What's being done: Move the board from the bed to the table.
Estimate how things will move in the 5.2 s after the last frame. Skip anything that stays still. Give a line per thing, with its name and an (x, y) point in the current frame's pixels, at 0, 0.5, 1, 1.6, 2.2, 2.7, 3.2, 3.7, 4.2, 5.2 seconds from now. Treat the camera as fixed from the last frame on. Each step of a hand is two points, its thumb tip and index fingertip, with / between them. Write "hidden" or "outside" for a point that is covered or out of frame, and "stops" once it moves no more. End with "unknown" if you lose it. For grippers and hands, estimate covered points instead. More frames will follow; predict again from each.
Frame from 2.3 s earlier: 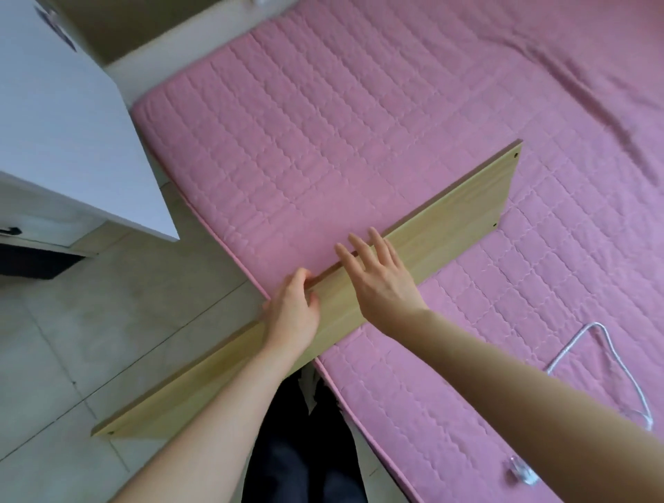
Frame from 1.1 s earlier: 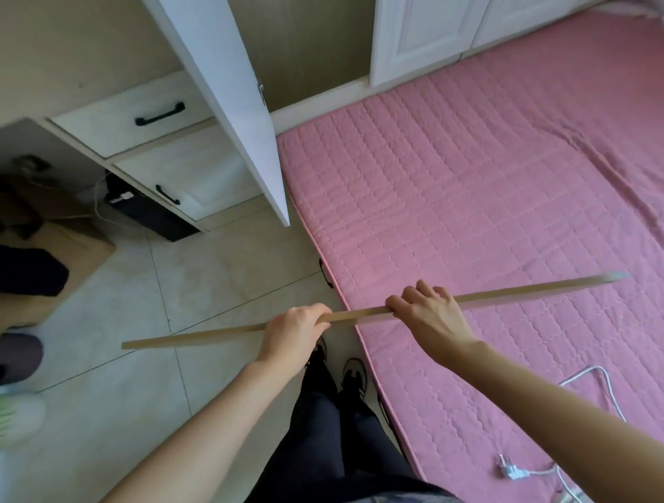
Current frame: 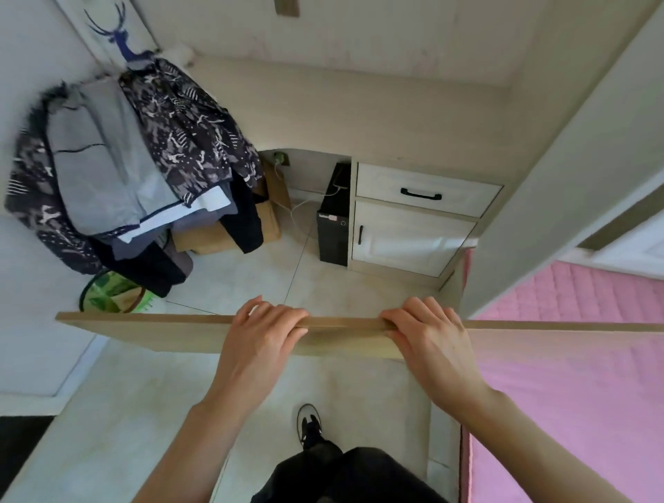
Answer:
long wooden board: (358, 336) (279, 242) (314, 151) (350, 75) (341, 50) (348, 58) (350, 59) (354, 93) (348, 110) (345, 109)
left hand: (302, 325)/(304, 318) (232, 226)/(238, 225) (278, 133)/(280, 134) (325, 58)/(325, 61) (321, 35)/(323, 39) (328, 44)/(331, 48) (329, 47)/(330, 41) (325, 97)/(323, 79) (322, 105)/(318, 100) (317, 109)/(312, 102)
right hand: (391, 327)/(386, 319) (315, 241)/(311, 230) (343, 152)/(341, 143) (375, 75)/(373, 69) (364, 50)/(365, 47) (370, 53)/(370, 52) (370, 45)/(372, 44) (365, 78)/(373, 68) (359, 99)/(366, 94) (371, 119)/(380, 116)

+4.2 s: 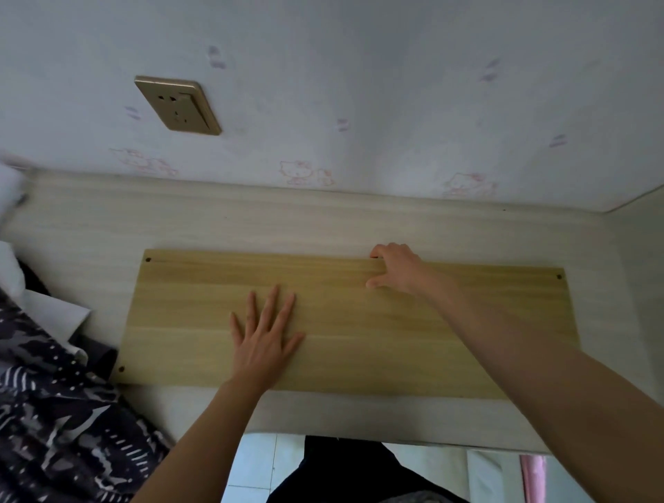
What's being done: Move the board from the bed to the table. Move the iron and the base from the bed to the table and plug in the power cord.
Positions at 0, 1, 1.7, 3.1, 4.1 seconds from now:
long wooden board: (351, 324) (346, 325) (338, 314) (332, 319) (332, 319)
left hand: (302, 331)/(289, 295) (293, 339)/(278, 303) (280, 332)/(266, 297) (330, 406)/(337, 375) outside
right hand: (365, 285)/(372, 255) (400, 349)/(408, 316) (387, 343)/(400, 310) (397, 428)/(413, 392) outside

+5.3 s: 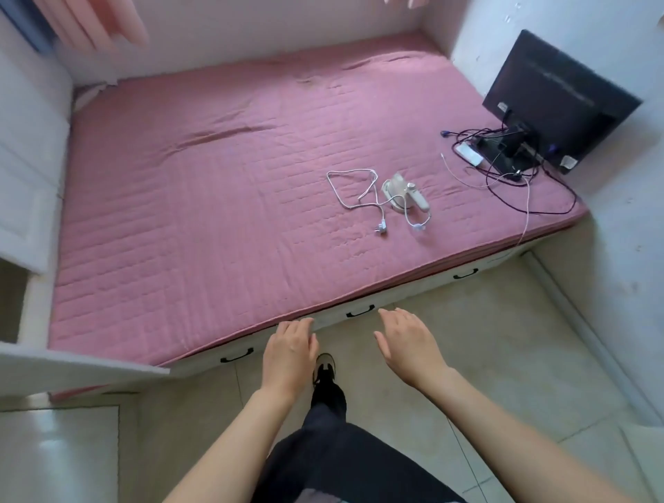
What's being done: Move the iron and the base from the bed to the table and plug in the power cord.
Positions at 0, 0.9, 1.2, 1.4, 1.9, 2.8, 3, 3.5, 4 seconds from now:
white power cord with plug: (363, 195) (363, 195) (363, 195) (363, 195) (363, 195) (364, 202) (363, 209) (363, 214) (364, 219)
left hand: (312, 337)/(311, 325) (344, 198)/(343, 187) (367, 190)/(363, 175) (373, 188)/(369, 175) (368, 191)/(363, 178) (362, 184)/(357, 186) (357, 191)/(356, 196) (364, 195)/(366, 195) (372, 205)/(363, 199)
right hand: (378, 335)/(385, 313) (404, 197)/(409, 186) (417, 174)/(419, 165) (415, 178)/(415, 170) (404, 199)/(399, 191) (403, 202)/(399, 202) (389, 211)/(393, 206) (377, 205)/(386, 205) (377, 213)/(383, 215)

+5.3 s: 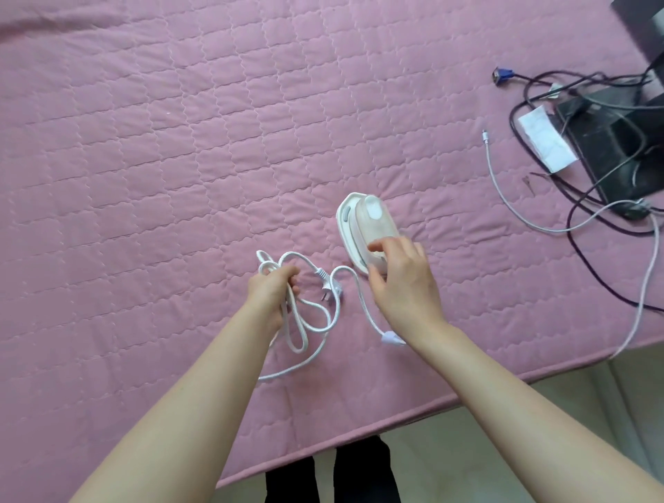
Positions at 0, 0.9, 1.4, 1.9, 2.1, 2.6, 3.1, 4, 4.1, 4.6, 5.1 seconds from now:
small white handheld iron: (378, 230) (392, 236) (404, 240) (420, 285) (376, 352) hidden hidden hidden hidden hidden hidden
white oval iron base: (349, 230) (350, 228) (344, 256) (276, 318) (212, 394) outside hidden hidden hidden hidden hidden
white power cord with plug: (301, 309) (350, 290) (332, 314) (273, 454) outside hidden hidden hidden hidden hidden hidden
left hand: (299, 273)/(293, 274) (356, 246)/(348, 250) (332, 268)/(323, 271) (241, 362)/(222, 385) (155, 491)/outside unknown
right hand: (374, 264)/(372, 247) (392, 269)/(413, 253) (426, 283)/(424, 278) (477, 388)/(479, 294) (474, 490)/(495, 368) unknown

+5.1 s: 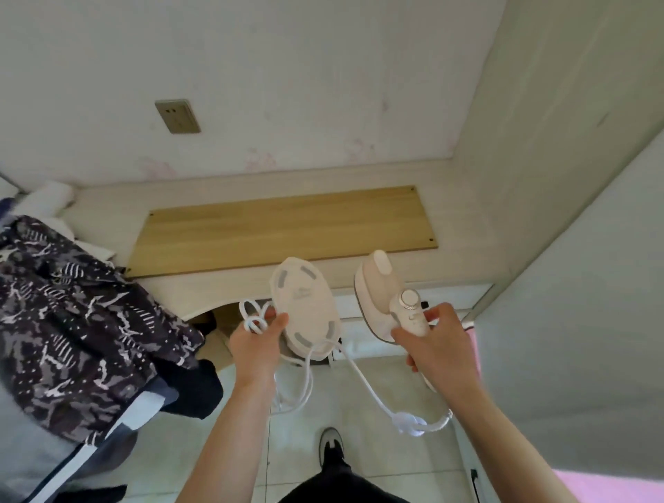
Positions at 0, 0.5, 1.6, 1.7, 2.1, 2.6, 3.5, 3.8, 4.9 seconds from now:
small white handheld iron: (390, 297) (395, 242) (407, 201) (407, 203) (400, 205) (376, 215) (374, 220) (373, 214) (374, 208)
white oval iron base: (305, 308) (319, 231) (368, 220) (368, 221) (356, 217) stops
white power cord with plug: (293, 373) (302, 280) (356, 240) (355, 241) (342, 240) (307, 222) (296, 216) (286, 214) (252, 192)
left hand: (285, 313)/(278, 311) (304, 226)/(297, 228) (357, 210)/(353, 213) (358, 210)/(352, 215) (345, 217)/(344, 220) (305, 199)/(305, 204) (298, 192)/(296, 194) (290, 184)/(286, 185) (213, 140)/(242, 154)
right hand: (396, 332)/(419, 320) (391, 255)/(413, 249) (409, 198)/(426, 191) (409, 200)/(425, 193) (397, 203)/(415, 196) (370, 214)/(386, 208) (366, 216)/(382, 211) (369, 202)/(378, 194) (276, 168)/(276, 175)

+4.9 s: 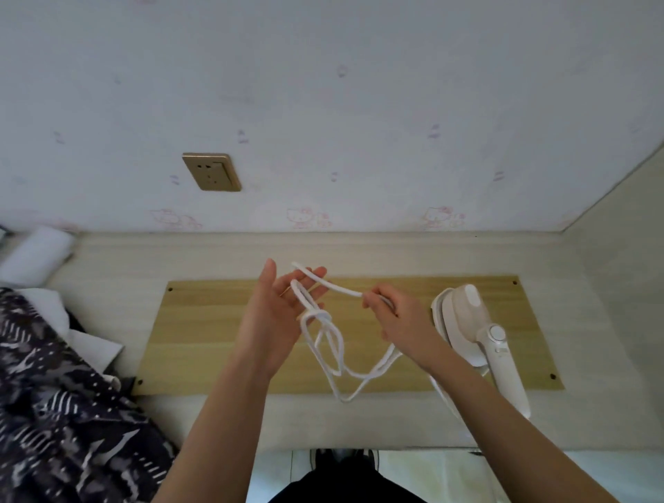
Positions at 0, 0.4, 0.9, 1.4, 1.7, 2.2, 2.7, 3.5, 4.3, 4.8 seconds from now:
white power cord with plug: (332, 342) (376, 350) (334, 322) (260, 336) (263, 332) (266, 328) (260, 317) (251, 318) (246, 312) (252, 317)
left hand: (278, 261)/(316, 270) (273, 252)/(280, 250) (206, 242)/(217, 226) (212, 259)/(219, 253) (211, 266)/(218, 259) (220, 284)/(221, 278) (204, 203)/(199, 196) (203, 197)/(199, 181) (203, 191)/(203, 180) (202, 191)/(203, 182)
right hand: (364, 293)/(365, 308) (354, 282)/(366, 286) (330, 266)/(341, 266) (254, 231)/(257, 243) (235, 217)/(238, 238) (216, 208)/(224, 202) (199, 188)/(214, 184) (212, 191)/(211, 181) (213, 189)/(209, 183) (213, 188)/(215, 185)

